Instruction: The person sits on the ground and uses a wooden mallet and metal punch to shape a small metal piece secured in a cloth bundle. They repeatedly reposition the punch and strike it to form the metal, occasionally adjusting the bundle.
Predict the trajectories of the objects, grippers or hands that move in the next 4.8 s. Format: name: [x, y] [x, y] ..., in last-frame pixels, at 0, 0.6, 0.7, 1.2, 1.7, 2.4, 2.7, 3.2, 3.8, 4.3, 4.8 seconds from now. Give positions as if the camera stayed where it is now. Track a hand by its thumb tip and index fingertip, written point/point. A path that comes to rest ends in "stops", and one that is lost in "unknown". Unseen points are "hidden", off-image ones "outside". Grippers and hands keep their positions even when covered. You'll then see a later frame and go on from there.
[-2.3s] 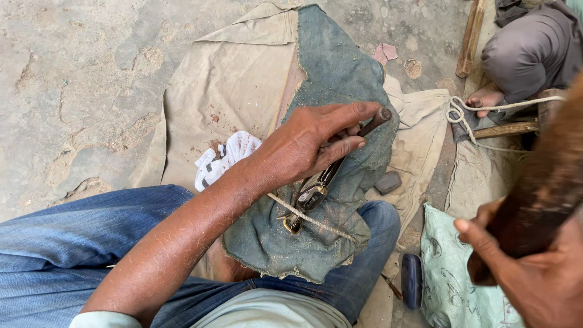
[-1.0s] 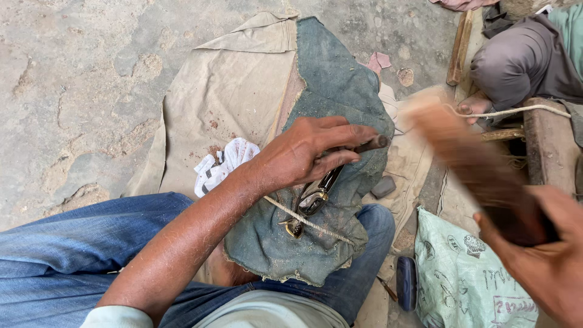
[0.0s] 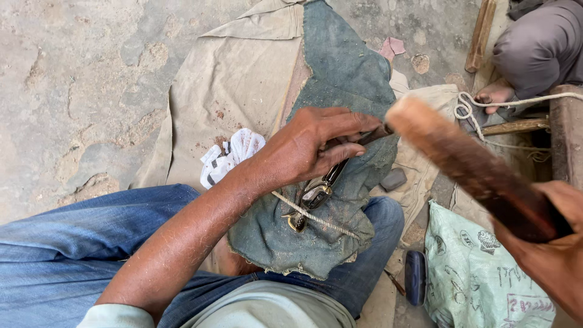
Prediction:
wooden mallet stick: [475, 171] [534, 203] [534, 175] [529, 168] [533, 115] [473, 145] [550, 201] [455, 156] [471, 140] [441, 152] [462, 146]
dark metal punch: [373, 136] [372, 126] [370, 126] [364, 128] [366, 105] [378, 121] [377, 125] [373, 123] [373, 119] [362, 117] [358, 112]
left hand: [363, 152]/[382, 120] [362, 146]/[374, 114] [361, 145]/[373, 111] [354, 149]/[365, 115] [365, 121]/[376, 92] [369, 134]/[384, 111] [369, 137]/[380, 113] [371, 133]/[385, 110] [365, 132]/[376, 111] [364, 132]/[373, 104] [364, 126]/[366, 91]
right hand: [489, 223]/[509, 213] [504, 197]/[542, 174] [490, 177]/[512, 169] [489, 162]/[493, 159] [484, 187]/[490, 184] [507, 190]/[519, 165] [518, 185]/[538, 160] [503, 192]/[520, 169] [500, 184]/[513, 163] [483, 187]/[497, 175] [450, 188]/[463, 172]

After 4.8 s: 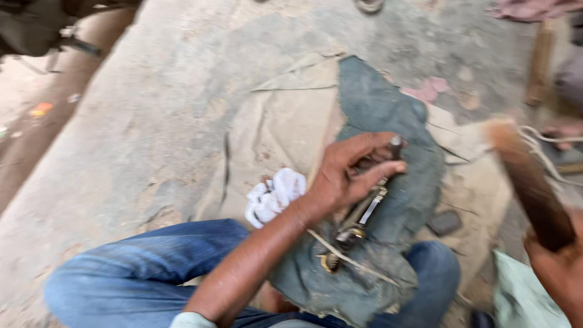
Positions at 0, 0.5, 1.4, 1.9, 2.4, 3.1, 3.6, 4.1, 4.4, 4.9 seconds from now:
wooden mallet stick: [528, 187] [447, 225] [451, 247] [567, 196] outside [546, 181] outside outside [479, 153] outside
dark metal punch: [393, 155] [351, 169] [373, 151] [406, 159] [413, 157] [418, 158] [408, 155] [409, 153] [399, 151] [408, 155]
left hand: [399, 168]/[400, 134] [356, 182]/[354, 170] [378, 169]/[374, 151] [399, 173]/[413, 146] [402, 172]/[416, 143] [407, 172]/[422, 143] [400, 171]/[414, 139] [397, 171]/[406, 138] [392, 171]/[401, 137] [399, 172]/[411, 139]
right hand: [519, 236]/[533, 217] [410, 230]/[423, 223] [424, 253]/[436, 244] [497, 248]/[518, 229] [569, 224]/[572, 212] [580, 229]/outside [554, 240]/[574, 219] [539, 205]/[547, 167] [542, 205]/[527, 166] [552, 213]/[557, 203]

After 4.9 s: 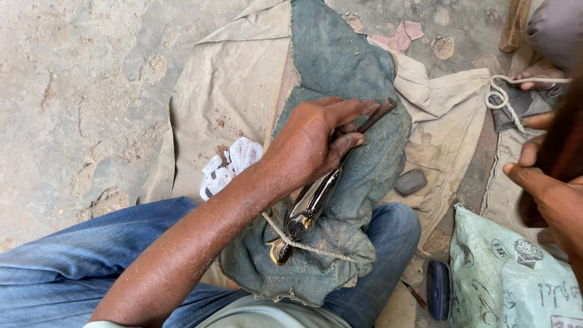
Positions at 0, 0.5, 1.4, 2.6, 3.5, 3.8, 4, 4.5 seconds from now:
wooden mallet stick: [563, 150] [463, 121] [458, 121] hidden [499, 262] [496, 296] [447, 314] outside
dark metal punch: [373, 118] [361, 115] [362, 119] [357, 119] [319, 199] [330, 199] [334, 199] [338, 204]
left hand: [364, 137]/[377, 100] [354, 141]/[361, 98] [351, 143]/[362, 104] [349, 141]/[358, 109] [326, 214]/[326, 195] [329, 207]/[341, 186] [329, 205]/[343, 186] [320, 208]/[332, 200]
right hand: [513, 168]/[519, 157] [491, 152]/[501, 120] [482, 176]/[484, 154] [464, 147]/[474, 128] [457, 273]/[490, 248] [477, 283]/[520, 252] [511, 285]/[544, 260] [506, 300]/[526, 289]

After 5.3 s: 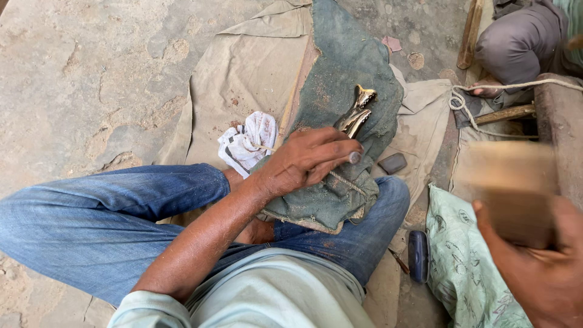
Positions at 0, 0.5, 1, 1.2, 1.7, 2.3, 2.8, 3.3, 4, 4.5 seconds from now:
wooden mallet stick: [513, 193] [445, 158] [367, 251] [355, 233] stops
dark metal punch: [351, 159] hidden hidden hidden hidden hidden hidden hidden hidden [276, 131]
shiny ornate metal piece: [352, 125] [347, 150] [331, 163] [337, 167] [334, 170] [326, 144] [329, 130] [336, 127] [338, 131] [335, 137]
left hand: [344, 161]/[357, 148] [305, 166]/[319, 152] [324, 118]/[350, 113] [323, 129]/[349, 115] [334, 99]/[347, 92] [322, 189]/[323, 132] [329, 153]/[355, 104] [342, 148]/[346, 124] [331, 158]/[337, 132] [288, 144]/[293, 113]
right hand: [481, 215]/[498, 209] [385, 193]/[395, 177] [366, 236]/[376, 221] [358, 181]/[376, 159] [333, 165]/[361, 142] [337, 122]/[338, 111] [320, 181]/[342, 110] [318, 234]/[341, 189] [374, 206]/[389, 188] [338, 165]/[344, 144]

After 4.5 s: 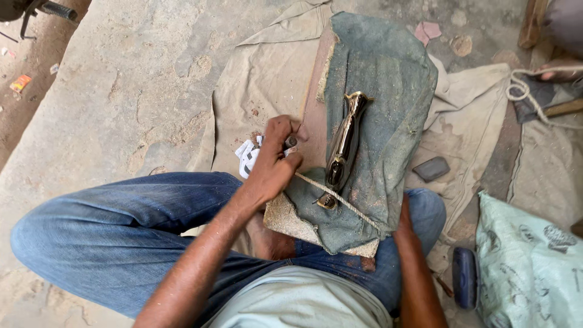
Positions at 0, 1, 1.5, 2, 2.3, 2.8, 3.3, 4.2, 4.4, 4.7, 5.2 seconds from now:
wooden mallet stick: [368, 263] [503, 242] outside [508, 17] outside [567, 4] [536, 18] [566, 5] outside outside [582, 13]
dark metal punch: [291, 143] [373, 98] [368, 100] [380, 99] [380, 97] [390, 98] [381, 95] [377, 95] [384, 96] [375, 96] [378, 97]
left hand: [304, 156]/[308, 123] [369, 121]/[378, 91] [371, 127]/[370, 91] [377, 126]/[377, 89] [379, 125]/[378, 90] [385, 125]/[388, 85] [379, 122]/[380, 86] [380, 120]/[376, 84] [383, 120]/[382, 83] [379, 121]/[373, 91] [378, 123]/[374, 88]
right hand: [364, 174]/[371, 151] [498, 243]/[485, 226] [534, 160]/[560, 148] [576, 93]/[523, 85] [569, 88]/[563, 64] outside [580, 100]/[582, 63] outside outside [582, 98]/[564, 78] [554, 96]/[540, 62]

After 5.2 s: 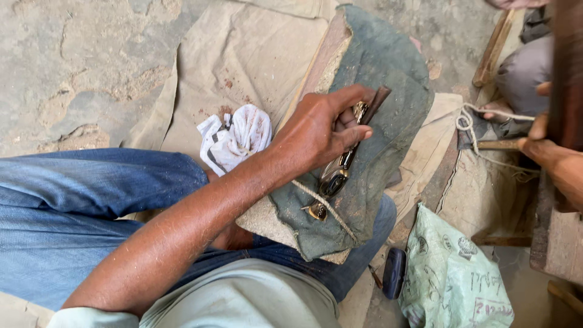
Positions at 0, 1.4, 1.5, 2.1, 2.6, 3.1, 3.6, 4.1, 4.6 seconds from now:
wooden mallet stick: [567, 91] [514, 83] [503, 88] [467, 115] [542, 160] [538, 212] [439, 182] [407, 208] [398, 201]
dark metal punch: [373, 108] [374, 114] [374, 120] [363, 125] [361, 121] [345, 128] [317, 143] hidden hidden
left hand: [367, 134]/[371, 99] [369, 144]/[375, 110] [369, 144]/[372, 113] [359, 150]/[364, 117] [358, 146]/[359, 119] [350, 155]/[352, 116] [337, 160]/[332, 137] [332, 171]/[328, 149] [331, 171]/[335, 153]
right hand: [506, 143]/[504, 113] [517, 172]/[513, 156] [515, 168]/[507, 148] [511, 178]/[505, 140] [490, 154]/[505, 139] [493, 185]/[505, 189] [492, 241]/[511, 198] [475, 252]/[487, 215] [475, 241]/[490, 224]

